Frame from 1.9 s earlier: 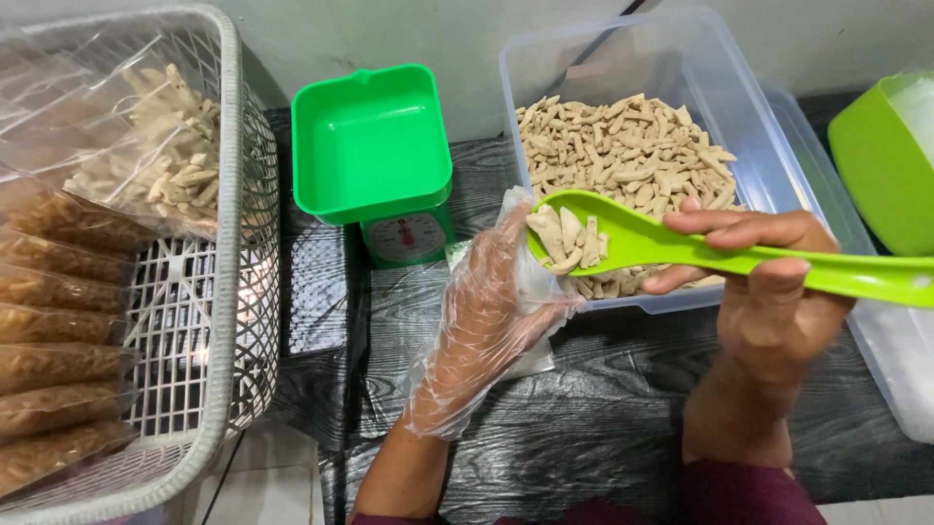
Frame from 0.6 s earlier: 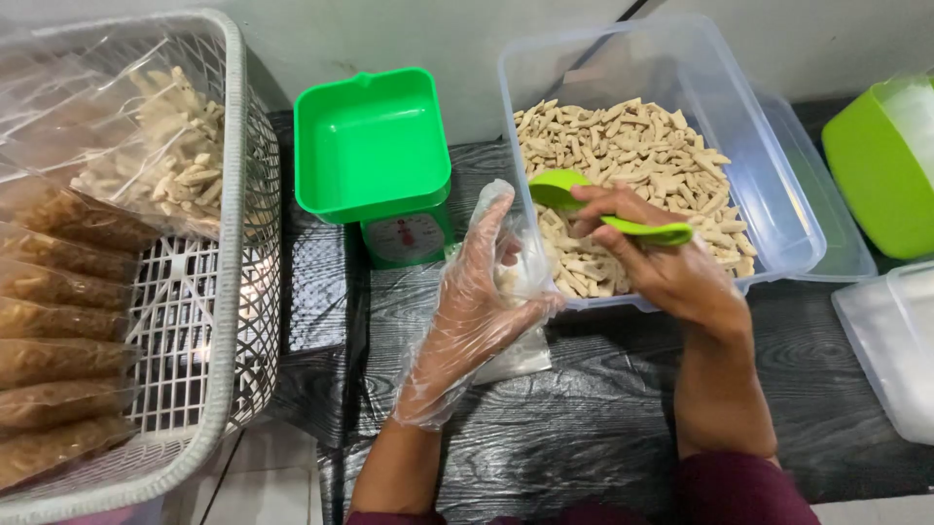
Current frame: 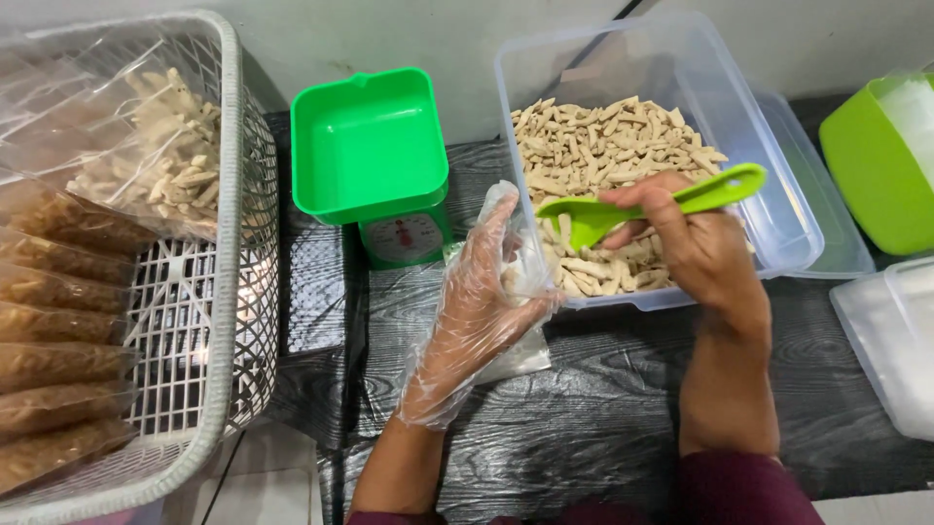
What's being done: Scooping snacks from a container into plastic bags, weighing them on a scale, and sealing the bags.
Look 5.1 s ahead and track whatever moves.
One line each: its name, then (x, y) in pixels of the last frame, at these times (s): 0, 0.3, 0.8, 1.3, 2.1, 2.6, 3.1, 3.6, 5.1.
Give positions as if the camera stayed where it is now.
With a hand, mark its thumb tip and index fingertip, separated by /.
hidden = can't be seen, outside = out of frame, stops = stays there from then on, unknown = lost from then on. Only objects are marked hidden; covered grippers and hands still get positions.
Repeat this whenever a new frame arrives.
lime green plastic scoop: (642, 209) (647, 208) (650, 206) (696, 194) (680, 275) (656, 298) (602, 211) (629, 224) (624, 217)
small clear plastic snack bag: (522, 277) (523, 278) (523, 278) (521, 275) (523, 280) (506, 270) (487, 267) (501, 269) (514, 275)
left hand: (561, 300)/(508, 199) (562, 297)/(508, 200) (561, 298)/(508, 202) (562, 298)/(505, 199) (564, 300)/(504, 202) (541, 287)/(474, 182) (520, 280)/(453, 175) (530, 290)/(478, 185) (545, 295)/(504, 192)
right hand: (642, 191)/(606, 205) (646, 185)/(613, 203) (651, 183)/(622, 202) (732, 159)/(693, 182) (705, 309)/(666, 265) (672, 357)/(646, 322) (598, 226)/(583, 222) (626, 238)/(609, 233) (613, 215)/(599, 221)

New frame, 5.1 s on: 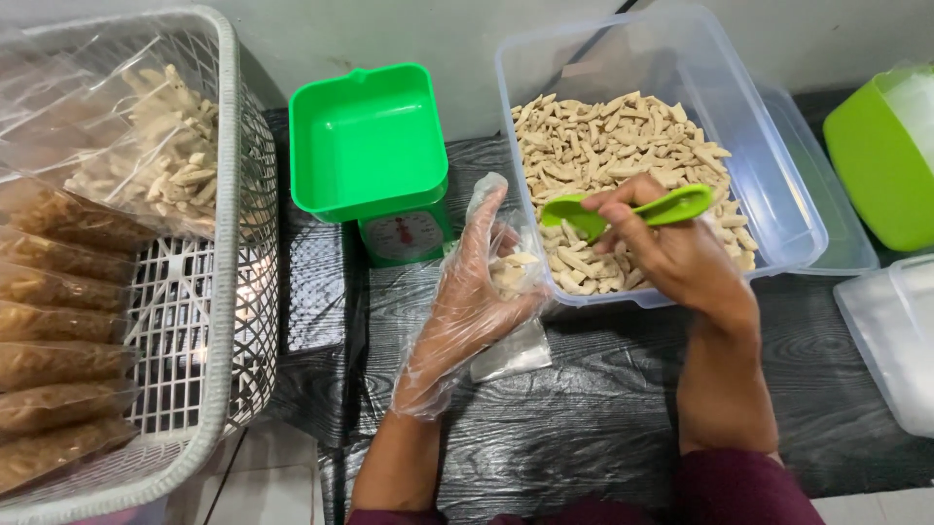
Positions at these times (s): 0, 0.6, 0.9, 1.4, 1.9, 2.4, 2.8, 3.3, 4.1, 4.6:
lime green plastic scoop: (623, 213) (611, 194) (647, 198) (668, 189) (681, 189) (695, 187) (720, 218) (649, 299) (630, 218) (645, 187)
small clear plastic snack bag: (512, 273) (509, 273) (509, 272) (510, 272) (510, 273) (509, 274) (511, 274) (497, 269) (469, 315) (493, 296)
left hand: (544, 292)/(502, 190) (544, 291)/(502, 191) (545, 291)/(501, 189) (545, 293)/(499, 189) (542, 293)/(498, 191) (537, 294)/(496, 190) (533, 293)/(497, 194) (535, 281)/(478, 181) (469, 333)/(405, 182) (515, 318)/(471, 211)
right hand: (612, 211)/(598, 217) (601, 220)/(587, 211) (636, 205)/(621, 214) (679, 161)/(650, 186) (704, 153)/(676, 177) (748, 140)/(708, 173) (799, 205)/(739, 206) (667, 358)/(646, 318) (608, 217)/(601, 228) (636, 165)/(628, 190)

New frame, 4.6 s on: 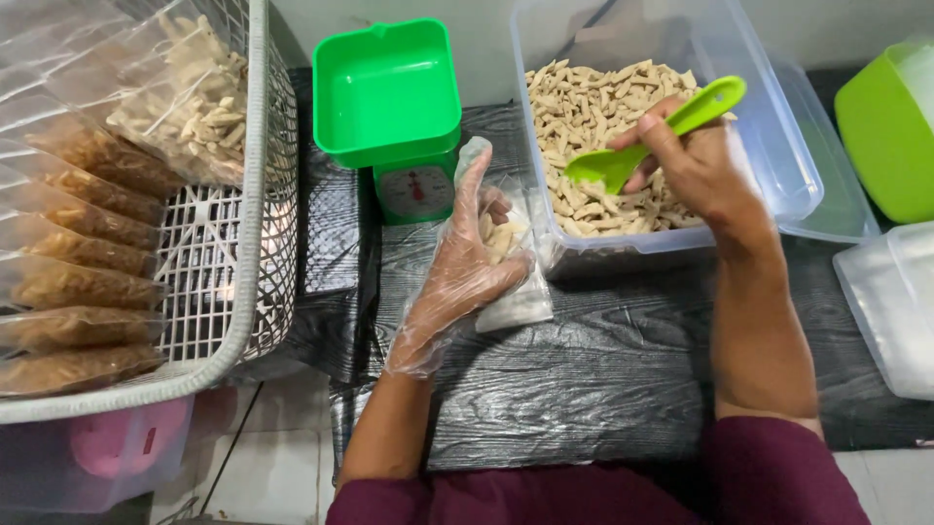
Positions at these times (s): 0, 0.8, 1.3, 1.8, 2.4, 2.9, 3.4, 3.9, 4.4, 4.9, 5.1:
lime green plastic scoop: (652, 140) (712, 127) (695, 132) (659, 191) (640, 204) stops
small clear plastic snack bag: (502, 238) (514, 237) (519, 224) (495, 218) (480, 252) (473, 278) (475, 284) (470, 288) (463, 267) stops
left hand: (522, 260)/(486, 155) (525, 257)/(493, 146) (533, 238)/(496, 135) (522, 234)/(457, 146) (509, 267)/(444, 184) (518, 300)/(448, 214) (512, 310)/(461, 240) (442, 307)/(418, 257) (423, 308)/(407, 279) (414, 302)/(411, 284) (411, 300)/(410, 288)
right hand: (645, 117)/(636, 143) (743, 85)/(721, 113) (713, 96)/(688, 124) (627, 225)/(634, 201) (639, 299)/(639, 244) (473, 316)/(460, 290) (471, 294)/(473, 270) (484, 260)/(492, 257) (489, 242)/(492, 236) stops

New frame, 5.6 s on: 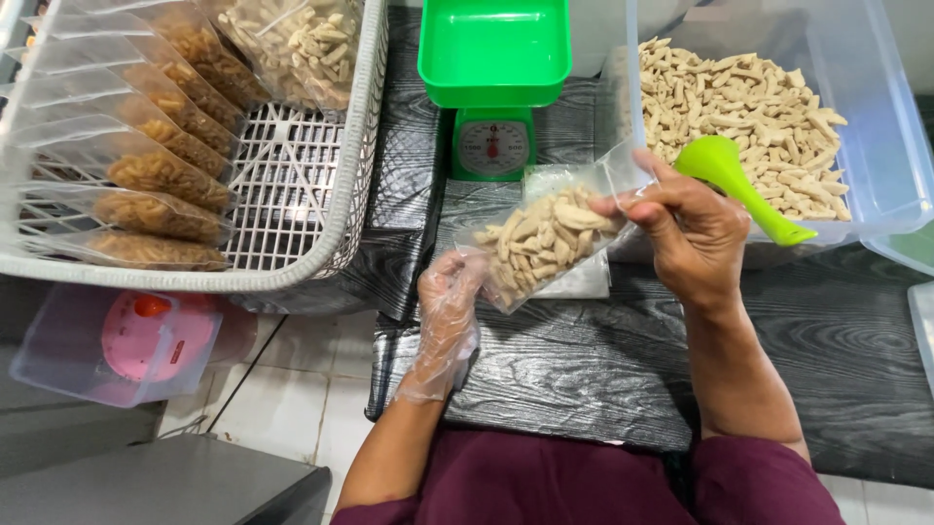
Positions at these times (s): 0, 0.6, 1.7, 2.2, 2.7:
small clear plastic snack bag: (546, 236) (537, 227) (506, 230) (477, 222) (482, 216)
left hand: (485, 254)/(483, 249) (479, 249)/(481, 253) (484, 250)/(479, 233) (501, 266)/(444, 197) (509, 245)/(468, 192)
right hand: (622, 206)/(618, 206) (578, 214)/(579, 218) (529, 223)/(528, 219) (497, 229)/(488, 208) (510, 213)/(506, 181)

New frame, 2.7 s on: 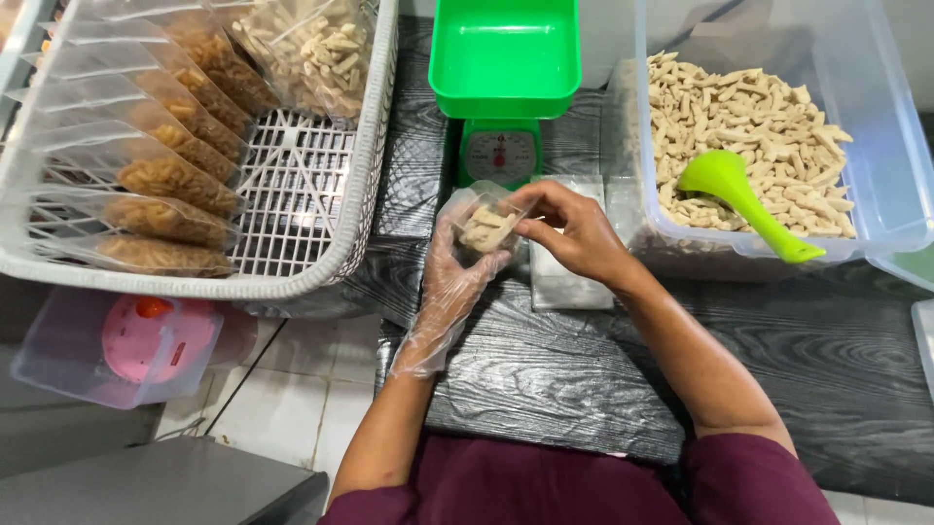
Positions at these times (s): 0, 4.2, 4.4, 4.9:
small clear plastic snack bag: (486, 225) (500, 14) (511, 53) (533, 243)
left hand: (512, 254)/(472, 201) outside (565, 79)/outside (549, 283)/(539, 195)
right hand: (514, 222)/(510, 191) outside/(600, 11) outside/(576, 9) (574, 231)/(560, 216)

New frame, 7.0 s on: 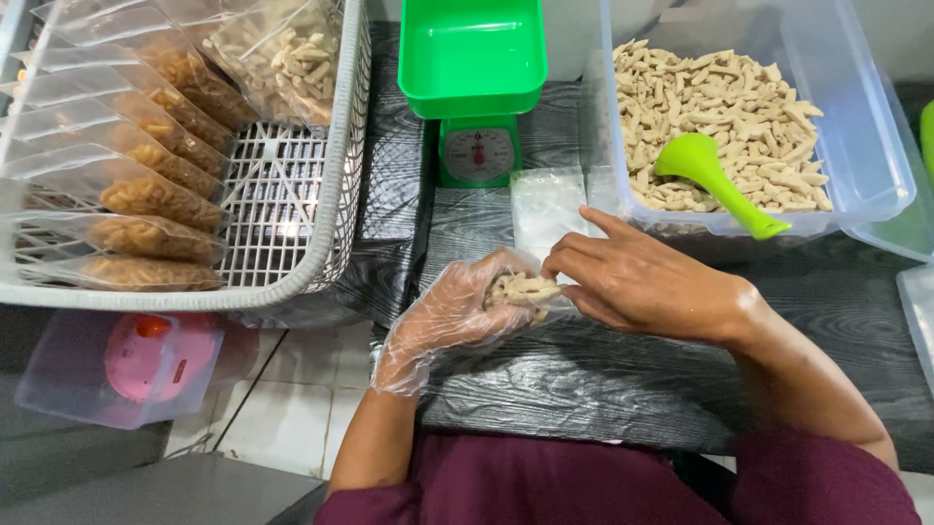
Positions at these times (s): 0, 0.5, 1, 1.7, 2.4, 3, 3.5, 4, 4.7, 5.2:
small clear plastic snack bag: (522, 289) (528, 292) (527, 284) (505, 288) (603, 267) (636, 270) (552, 251) (472, 259) (489, 162) outside
large clear plastic tub of snacks: (747, 115) (747, 115) (747, 115) (747, 115) (739, 126) (779, 130) (808, 112) stops
left hand: (534, 314)/(539, 271) (535, 313)/(541, 273) (531, 308)/(530, 270) (524, 292)/(518, 268) (623, 255)/(616, 232) (661, 255)/(651, 238) (566, 237)/(553, 220) (475, 274)/(444, 230) (462, 147)/(465, 144) outside
right hand: (563, 298)/(561, 284) (561, 306)/(560, 290) (582, 280)/(580, 274) (759, 141)/(793, 88) (858, 114)/(880, 136) (912, 115)/(917, 152) (815, 281)/(802, 240) (502, 247)/(491, 223) (527, 131)/(531, 135) unknown

